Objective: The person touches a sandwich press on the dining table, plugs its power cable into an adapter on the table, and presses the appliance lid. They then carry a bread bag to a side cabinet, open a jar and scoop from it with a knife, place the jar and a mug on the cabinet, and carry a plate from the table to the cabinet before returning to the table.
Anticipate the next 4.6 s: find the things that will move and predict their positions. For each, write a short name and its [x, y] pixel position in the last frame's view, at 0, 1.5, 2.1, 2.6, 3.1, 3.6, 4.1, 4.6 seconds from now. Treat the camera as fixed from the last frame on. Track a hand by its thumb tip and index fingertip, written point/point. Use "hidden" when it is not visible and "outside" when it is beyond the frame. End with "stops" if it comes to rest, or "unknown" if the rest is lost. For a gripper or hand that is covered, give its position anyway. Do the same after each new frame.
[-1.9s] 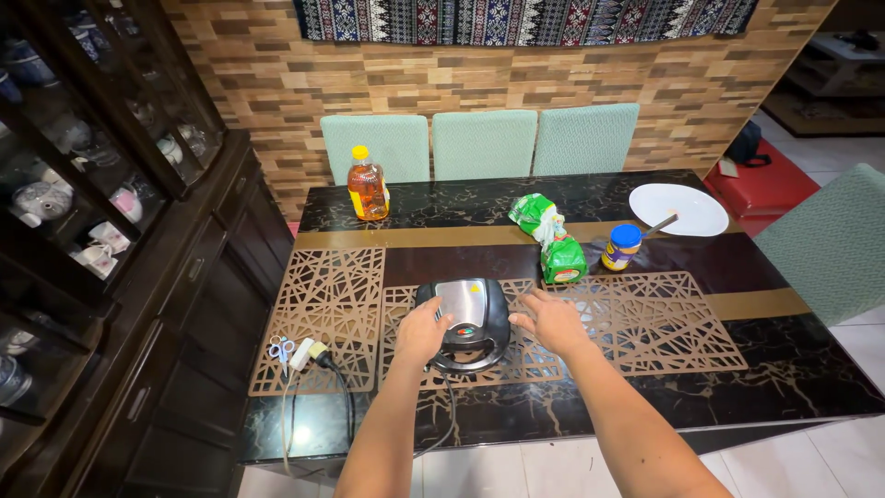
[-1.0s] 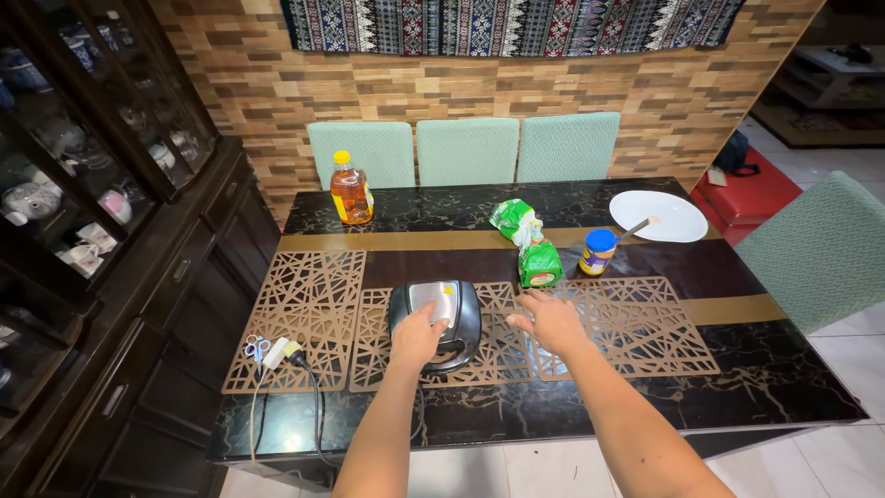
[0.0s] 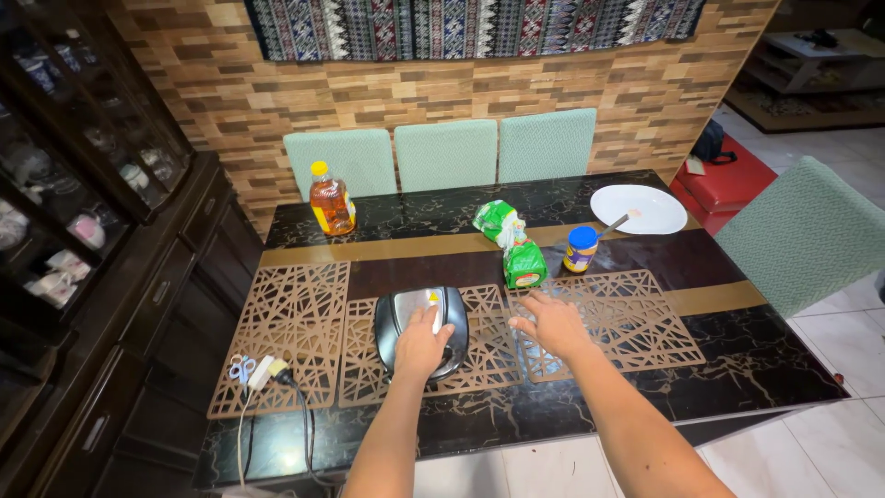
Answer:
left hand: [449, 328]/[433, 307] [470, 324]/[448, 297] [505, 326]/[481, 301] [526, 324]/[502, 299] [527, 305]/[505, 284] [522, 290]/[502, 272] [518, 285]/[497, 271] [523, 284]/[505, 278]
right hand: [512, 322]/[522, 299] [534, 321]/[543, 299] [573, 320]/[578, 299] [587, 325]/[588, 302] [585, 303]/[588, 284] [571, 292]/[575, 276] [553, 282]/[560, 271] [538, 285]/[543, 280]

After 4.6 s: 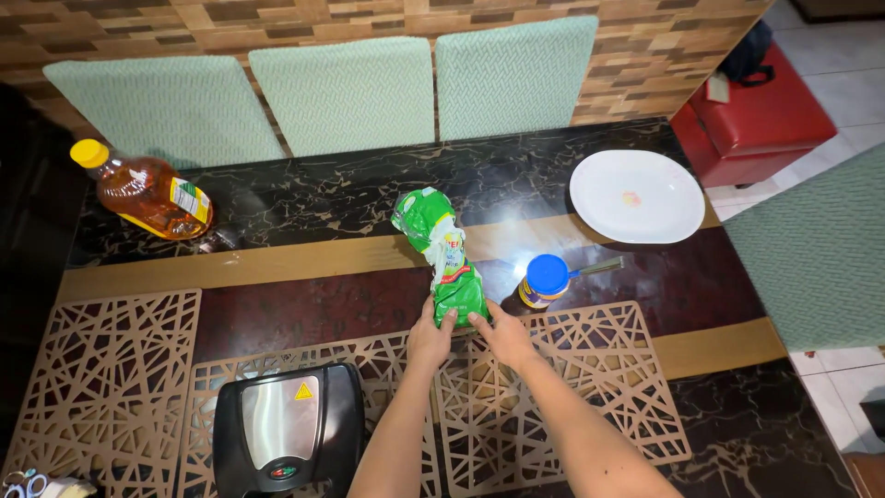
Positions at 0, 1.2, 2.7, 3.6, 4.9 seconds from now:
bright green bread bag: [447, 257] [442, 254] [492, 223] [617, 246] [882, 349]
left hand: [452, 310]/[430, 293] [449, 322]/[428, 297] [488, 311]/[467, 273] [604, 342]/[587, 300] [831, 448]/[825, 404]
right hand: [471, 316]/[482, 299] [469, 326]/[474, 300] [514, 316]/[524, 280] [625, 349]/[631, 308] [850, 457]/[858, 418]

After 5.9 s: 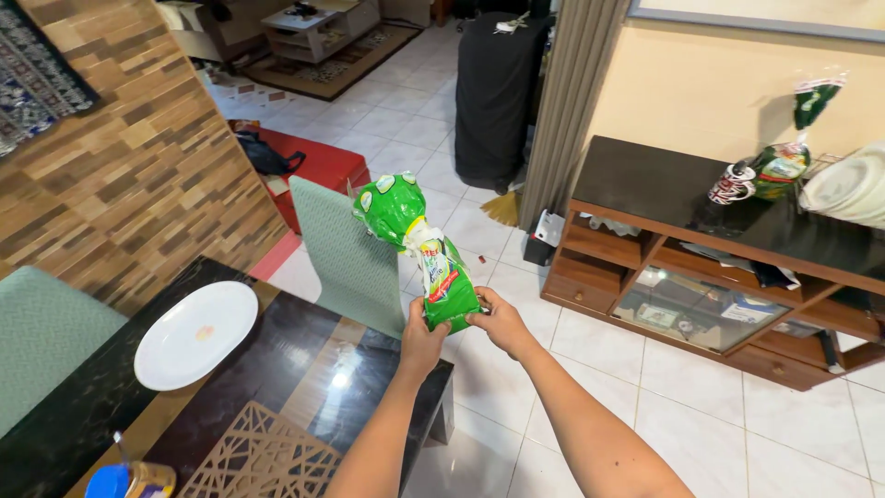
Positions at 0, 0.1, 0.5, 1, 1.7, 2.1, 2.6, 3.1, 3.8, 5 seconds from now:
bright green bread bag: [427, 253] [433, 250] [453, 230] [489, 223] [553, 218] [577, 214] [614, 208] [634, 198] [660, 178] [702, 151]
left hand: [446, 324]/[431, 301] [448, 317]/[434, 294] [463, 299]/[451, 275] [487, 292]/[477, 266] [545, 287]/[536, 260] [575, 281]/[565, 256] [610, 276]/[598, 250] [627, 264]/[612, 238] [657, 216]/[642, 208] [709, 190]/[687, 182]
right hand: [468, 319]/[467, 293] [470, 314]/[469, 289] [485, 295]/[486, 271] [509, 293]/[515, 272] [573, 279]/[575, 269] [602, 272]/[601, 265] [640, 265]/[636, 257] [658, 255]/[658, 246] [671, 230]/[671, 225] [722, 197]/[718, 192]

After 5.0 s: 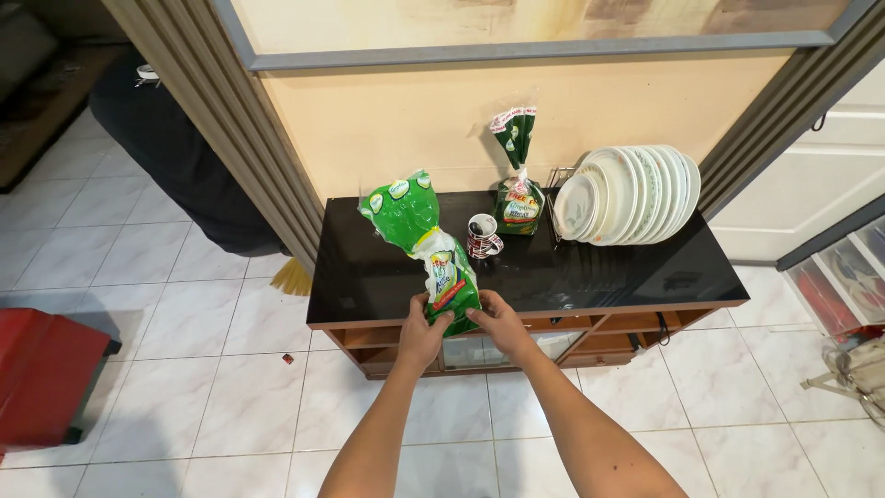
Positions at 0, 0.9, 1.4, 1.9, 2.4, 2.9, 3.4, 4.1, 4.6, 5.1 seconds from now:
bright green bread bag: [434, 255] [435, 213] [428, 206] [432, 204] [432, 214] [446, 206] [460, 203] [467, 203] [463, 194] [450, 183]
left hand: [450, 313]/[431, 296] [446, 268]/[415, 238] [442, 239]/[423, 215] [442, 227]/[438, 220] [445, 237]/[442, 229] [444, 229]/[442, 220] [446, 222]/[443, 213] [451, 208]/[448, 201] [444, 210]/[438, 191] [427, 243]/[415, 220]
right hand: [469, 310]/[468, 297] [464, 267]/[464, 256] [453, 253]/[456, 242] [456, 242]/[467, 229] [446, 243]/[459, 226] [447, 233]/[469, 211] [455, 234]/[454, 224] [453, 232]/[455, 227] [450, 223]/[450, 220] [441, 183]/[444, 182]

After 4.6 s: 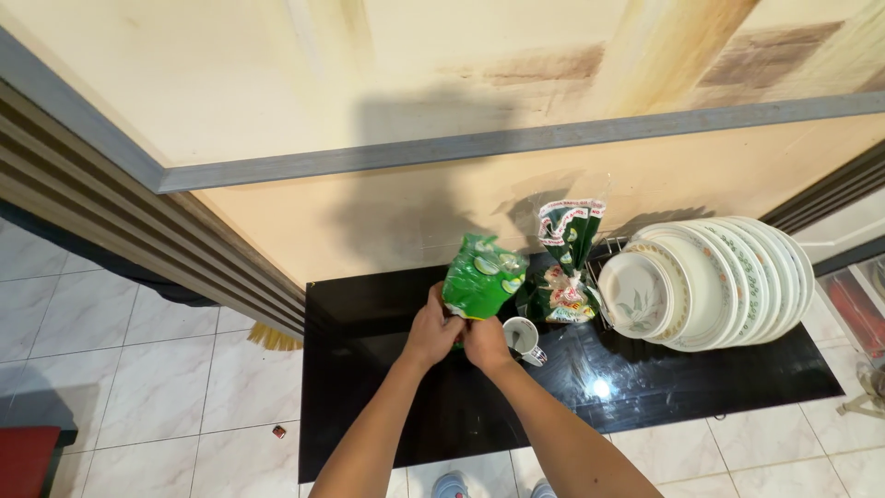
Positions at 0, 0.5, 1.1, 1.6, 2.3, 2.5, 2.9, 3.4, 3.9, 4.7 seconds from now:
bright green bread bag: [477, 286] [461, 274] [471, 263] [462, 269] [460, 268] [459, 264] [466, 273] [470, 281] stops
left hand: [459, 319]/[446, 287] [438, 349]/[417, 312] [444, 321]/[445, 311] [425, 309]/[447, 301] [449, 304]/[428, 281] [474, 323]/[448, 283] [464, 324]/[456, 289] [456, 333]/[450, 309] [458, 336]/[448, 306] [472, 325]/[457, 285]
right hand: [463, 321]/[462, 315] [453, 286]/[455, 281] [461, 280]/[462, 278] [457, 285]/[461, 281] [467, 282]/[475, 279] [461, 286]/[471, 285] [461, 303]/[471, 310] [461, 335]/[475, 333] [474, 330]/[484, 324] [485, 319]/[486, 298]

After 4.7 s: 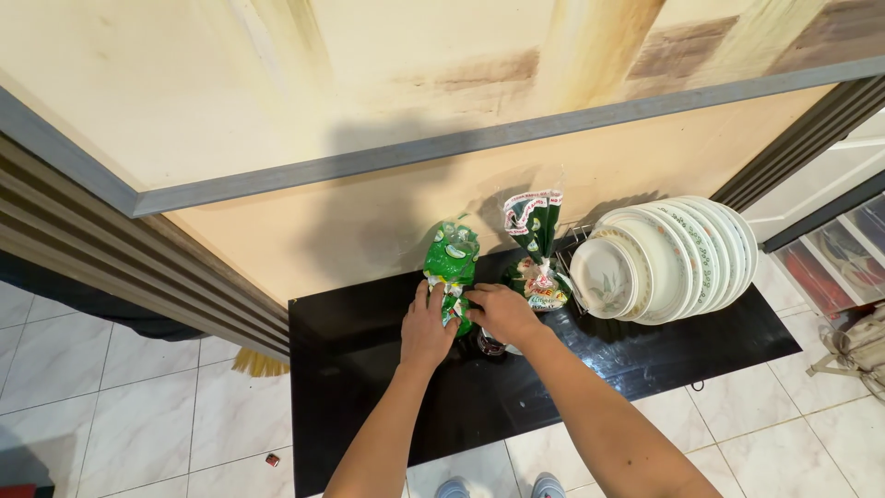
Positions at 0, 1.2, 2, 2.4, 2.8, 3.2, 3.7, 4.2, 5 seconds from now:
bright green bread bag: [448, 279] [451, 277] [471, 284] [471, 284] [471, 284] [471, 284] [471, 284] [471, 284] hidden
left hand: [456, 322]/[439, 284] [491, 352]/[466, 305] [470, 417]/[433, 370] [451, 454]/[409, 410] outside/[352, 496] outside outside outside outside
right hand: [468, 315]/[468, 295] [488, 339]/[477, 307] [465, 401]/[446, 359] [447, 435]/[428, 390] [420, 486]/[400, 434] outside outside outside outside

